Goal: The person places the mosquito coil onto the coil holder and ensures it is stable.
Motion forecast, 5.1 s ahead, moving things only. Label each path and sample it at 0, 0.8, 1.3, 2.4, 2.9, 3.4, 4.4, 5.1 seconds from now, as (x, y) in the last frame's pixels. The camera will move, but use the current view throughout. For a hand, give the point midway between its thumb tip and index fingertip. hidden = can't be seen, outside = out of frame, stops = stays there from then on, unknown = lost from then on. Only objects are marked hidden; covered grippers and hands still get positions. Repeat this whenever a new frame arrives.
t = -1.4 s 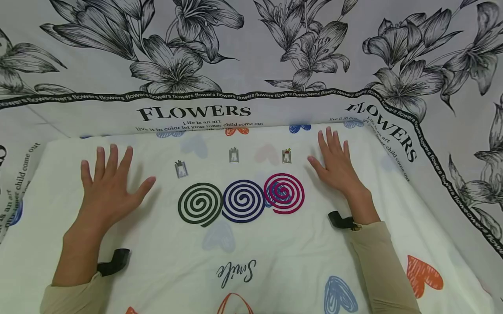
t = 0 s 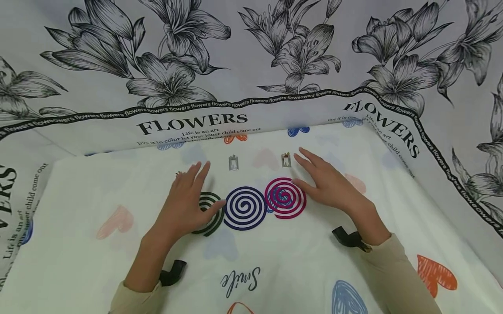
pink spiral mosquito coil: (285, 198) (285, 198) (285, 198) (285, 197) (285, 196) (285, 196) (285, 184) (286, 162)
left hand: (208, 183) (264, 191) (272, 198) (272, 201) (272, 201) (272, 201) (271, 188) (272, 166)
right hand: (288, 170) (283, 186) (282, 191) (284, 197) (287, 196) (287, 197) (285, 185) (287, 163)

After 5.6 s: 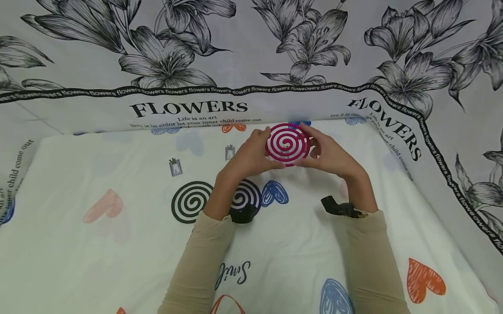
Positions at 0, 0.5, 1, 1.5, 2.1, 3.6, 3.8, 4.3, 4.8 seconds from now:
left hand: (273, 147) (273, 145) (273, 138) stops
right hand: (292, 143) (289, 135) (294, 131) (292, 132) (290, 131) (289, 134) stops

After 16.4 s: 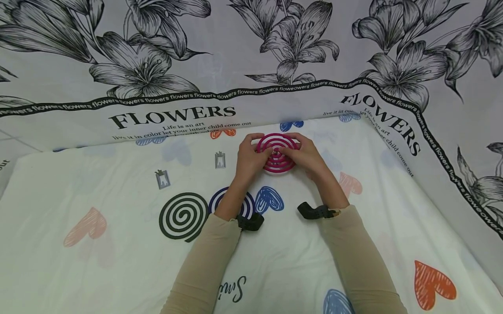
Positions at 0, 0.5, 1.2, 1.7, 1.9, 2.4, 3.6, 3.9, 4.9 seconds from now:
left hand: (262, 141) (263, 142) (262, 141) (262, 142) (261, 142) (263, 141) (249, 148) (235, 164) (212, 203)
right hand: (277, 141) (277, 142) (277, 142) (277, 143) (277, 142) (278, 141) (277, 134) (270, 135) (236, 189)

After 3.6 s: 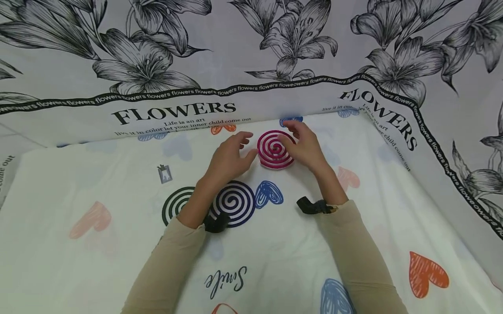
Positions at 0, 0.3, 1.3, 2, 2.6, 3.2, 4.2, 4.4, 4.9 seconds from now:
purple spiral mosquito coil: (233, 203) (233, 203) (233, 203) (233, 203) (233, 203) (234, 203) (231, 197) (228, 194) (223, 182)
left hand: (249, 143) (235, 159) (213, 198) (209, 208) (211, 210) (212, 209) (209, 202) (207, 199) (199, 186)
right hand: (276, 130) (270, 131) (236, 183) (233, 202) (233, 204) (233, 204) (231, 199) (229, 196) (223, 185)

